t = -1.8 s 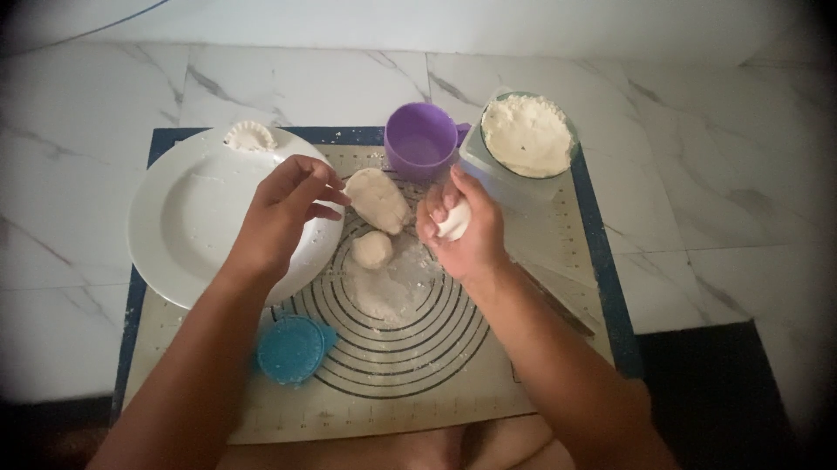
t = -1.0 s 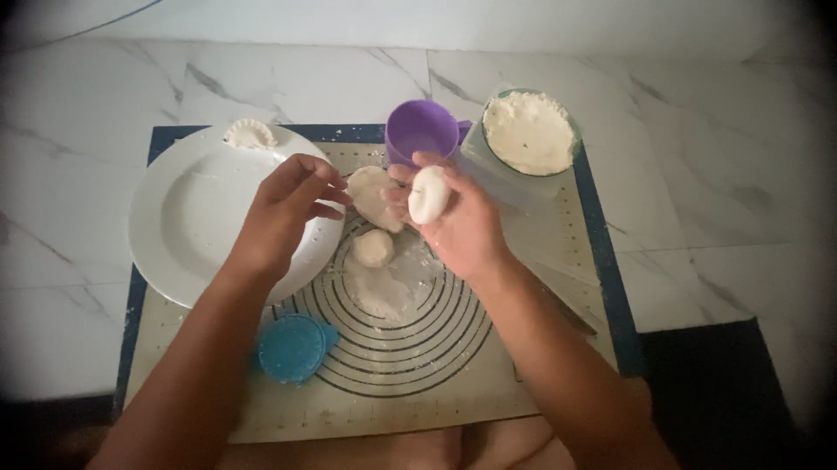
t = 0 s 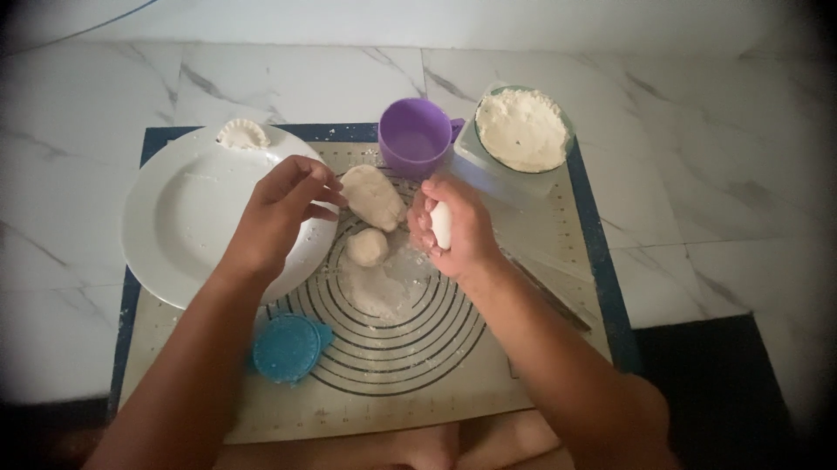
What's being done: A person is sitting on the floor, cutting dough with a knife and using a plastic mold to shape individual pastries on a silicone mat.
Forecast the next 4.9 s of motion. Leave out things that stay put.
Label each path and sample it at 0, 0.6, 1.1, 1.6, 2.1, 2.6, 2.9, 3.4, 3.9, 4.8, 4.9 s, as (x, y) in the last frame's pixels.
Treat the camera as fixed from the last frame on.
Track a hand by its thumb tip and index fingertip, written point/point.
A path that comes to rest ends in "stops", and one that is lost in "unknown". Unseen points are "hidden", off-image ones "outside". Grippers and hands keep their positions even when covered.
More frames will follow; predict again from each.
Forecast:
white dough portion: (441, 225) (439, 201) (436, 228) (442, 203) (436, 208) (448, 223) (436, 209) (437, 206) (431, 192) (440, 196) (446, 196)
right hand: (430, 187)/(438, 210) (439, 165)/(431, 161) (437, 174)/(438, 213) (459, 156)/(440, 172) (454, 163)/(436, 184) (464, 153)/(448, 206) (455, 159)/(436, 181) (437, 166)/(431, 178) (442, 163)/(425, 153) (453, 157)/(432, 151) (477, 149)/(438, 160)

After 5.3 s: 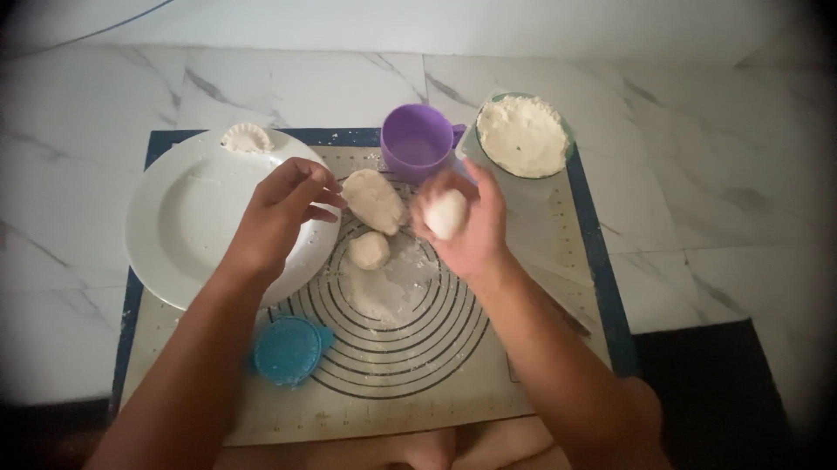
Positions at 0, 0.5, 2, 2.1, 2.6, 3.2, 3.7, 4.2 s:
white dough portion: (446, 214) (451, 226) (384, 219) (385, 220) (389, 224) (403, 220) (448, 188) (457, 220)
small dough scrap: hidden hidden hidden hidden hidden (370, 218) (376, 222) (370, 249)
left hand: (319, 169)/(334, 179) (319, 171)/(334, 179) (370, 229)/(369, 199) (372, 227)/(369, 200) (372, 234)/(372, 211) (365, 217)/(374, 205) (375, 235)/(385, 211) (369, 259)/(384, 236)
right hand: (471, 157)/(443, 195) (477, 151)/(455, 215) (382, 232)/(383, 196) (383, 232)/(384, 198) (385, 234)/(389, 204) (401, 219)/(393, 196) (456, 159)/(437, 165) (458, 160)/(465, 207)

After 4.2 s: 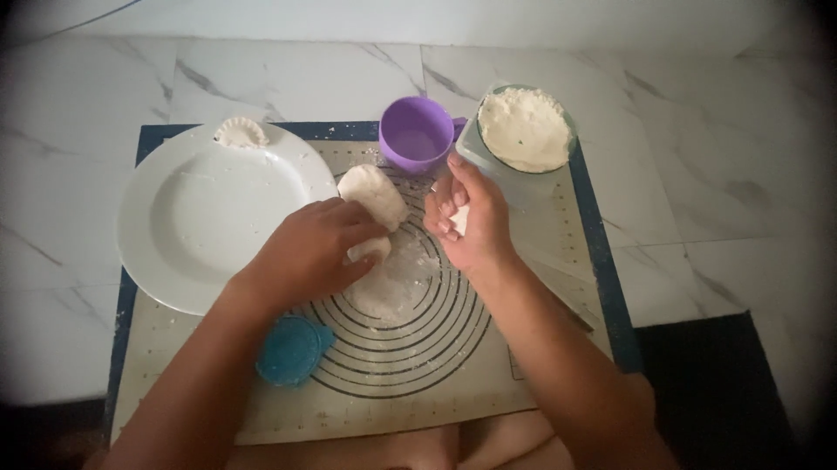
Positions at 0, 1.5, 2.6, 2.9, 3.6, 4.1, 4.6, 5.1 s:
white dough portion: (459, 218) (455, 204) (451, 204) (448, 203) (390, 216) (375, 221) stops
left hand: (369, 258)/(384, 234) (367, 247)/(375, 217) (364, 233)/(374, 217) (366, 234)/(374, 220) (357, 208)/(372, 180) (385, 242)/(381, 210) (386, 239)/(383, 214) (381, 237)/(380, 210)
right hand: (460, 157)/(467, 205) (459, 157)/(449, 185) (464, 155)/(444, 186) (480, 154)/(445, 181) (365, 243)/(374, 182) (366, 239)/(359, 203) (362, 244)/(361, 203) (358, 248)/(363, 205)

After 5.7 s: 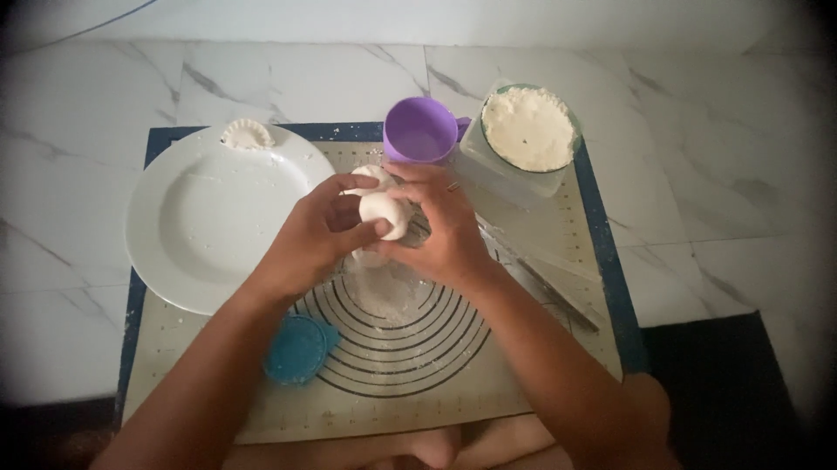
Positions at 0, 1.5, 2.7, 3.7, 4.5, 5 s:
left hand: (391, 227)/(381, 185) (395, 239)/(384, 187) (386, 236)/(372, 179) (395, 253)/(385, 176) (387, 244)/(372, 173) (395, 249)/(382, 182)

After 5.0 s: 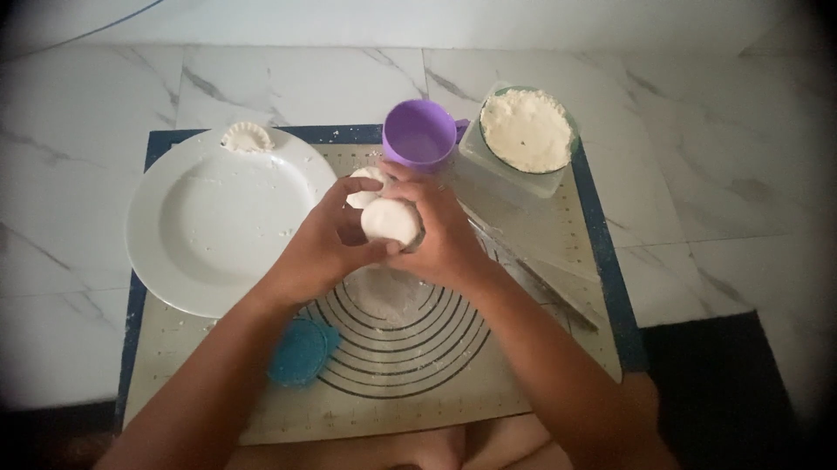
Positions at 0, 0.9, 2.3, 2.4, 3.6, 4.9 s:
white dough portion: (390, 223) (385, 226) (433, 313) stops
clear rolling pin: (523, 262) (523, 262) (506, 255) (505, 254) (521, 246) (466, 285)
left hand: (394, 250)/(380, 184) (386, 253)/(376, 184) (374, 229)/(376, 192) (380, 248)/(388, 210) (457, 242)/(459, 236) (420, 312)/(430, 255)
right hand: (375, 244)/(381, 192) (375, 249)/(379, 192) (514, 283)/(519, 251) (521, 280)/(520, 252) (503, 247)/(496, 239) (483, 293)/(475, 272)

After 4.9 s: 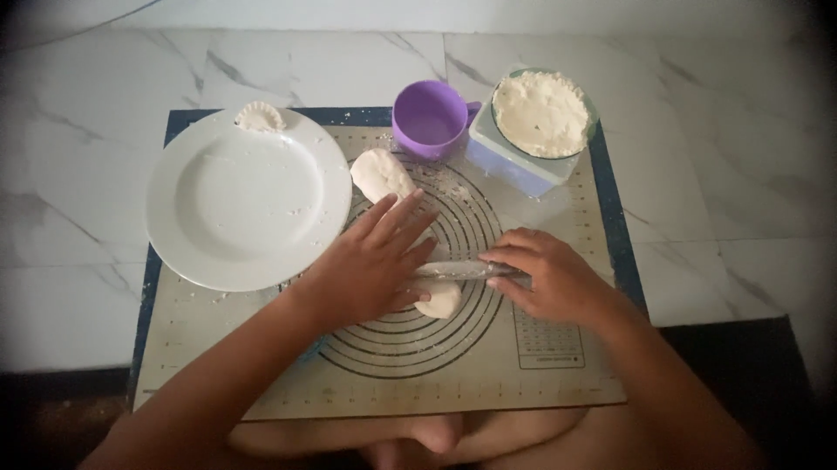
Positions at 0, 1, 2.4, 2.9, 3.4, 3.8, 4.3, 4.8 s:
white dough portion: (438, 299) (438, 299) (457, 307) (466, 290) (444, 307) stops
clear rolling pin: (468, 270) (482, 296) (534, 249) (534, 246) (466, 286) (462, 278) (471, 288) (473, 320)
left hand: (425, 297)/(437, 240) (428, 353)/(435, 280) (452, 330)/(461, 278) (449, 306)/(467, 292) (386, 285)/(391, 282) (443, 314)/(434, 246) (444, 336)/(436, 271) (424, 394)/(438, 326)
right hand: (490, 281)/(483, 259) (489, 320)/(477, 281) (542, 268)/(537, 247) (541, 269)/(537, 249) (507, 295)/(487, 275) (486, 286)/(469, 264) (480, 319)/(475, 269) (486, 371)/(481, 316)

